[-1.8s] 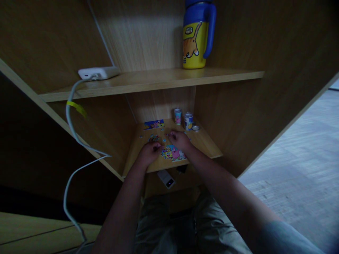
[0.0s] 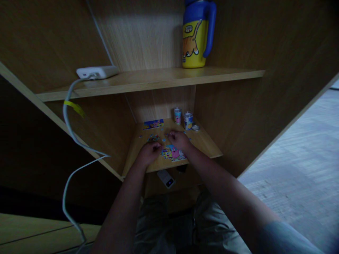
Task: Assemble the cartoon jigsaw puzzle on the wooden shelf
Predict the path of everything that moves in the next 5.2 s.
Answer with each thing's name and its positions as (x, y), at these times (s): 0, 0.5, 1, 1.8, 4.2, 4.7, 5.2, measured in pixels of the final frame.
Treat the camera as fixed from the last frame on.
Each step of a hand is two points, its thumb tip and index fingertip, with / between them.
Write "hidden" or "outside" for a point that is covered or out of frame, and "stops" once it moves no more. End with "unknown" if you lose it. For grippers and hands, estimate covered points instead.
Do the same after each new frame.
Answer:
left hand: (163, 147)/(161, 152) (162, 147)/(161, 152) (163, 147)/(161, 152) (162, 148)/(161, 152) (161, 148)/(162, 151) (157, 146)/(159, 148) (155, 145)/(154, 146)

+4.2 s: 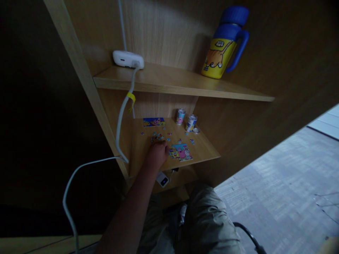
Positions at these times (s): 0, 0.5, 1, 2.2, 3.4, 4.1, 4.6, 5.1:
left hand: (166, 148)/(167, 150) (163, 145)/(164, 147) (161, 144)/(158, 145) (162, 144)/(160, 148) (145, 133)/(146, 134) (151, 141)/(154, 139) stops

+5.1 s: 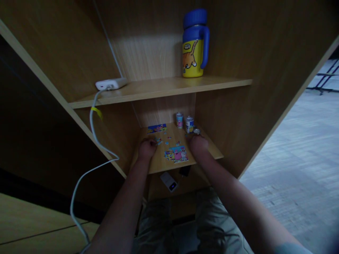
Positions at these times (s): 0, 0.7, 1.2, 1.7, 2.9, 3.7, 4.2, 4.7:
small blue jigsaw piece: hidden hidden (189, 134) (187, 133) (175, 137) (168, 149) stops
right hand: (189, 142)/(194, 141) (187, 140)/(192, 142) (188, 136)/(188, 135) (187, 133)/(189, 134) (173, 137)/(174, 136) (167, 149)/(168, 149) stops

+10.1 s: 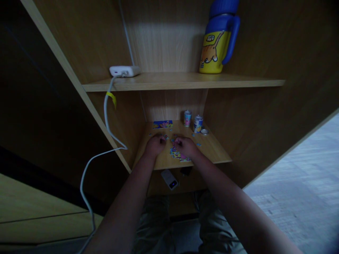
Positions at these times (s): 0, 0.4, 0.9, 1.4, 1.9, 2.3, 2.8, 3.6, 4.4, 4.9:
right hand: (173, 144)/(175, 147) (173, 144)/(175, 147) (174, 144)/(176, 147) (175, 139)/(177, 143) (180, 136)/(181, 141) (183, 134)/(184, 140) (186, 134)/(184, 138) (184, 135)/(184, 140) (185, 134)/(186, 140) (183, 138)/(185, 141)

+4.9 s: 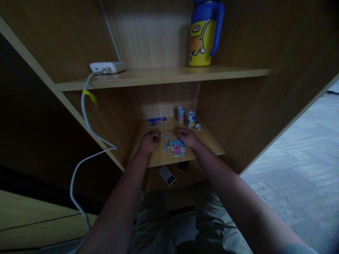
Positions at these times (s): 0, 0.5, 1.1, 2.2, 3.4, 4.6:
right hand: (177, 134)/(179, 137) (183, 128)/(186, 131) (188, 126)/(187, 130) (183, 131)/(185, 134) stops

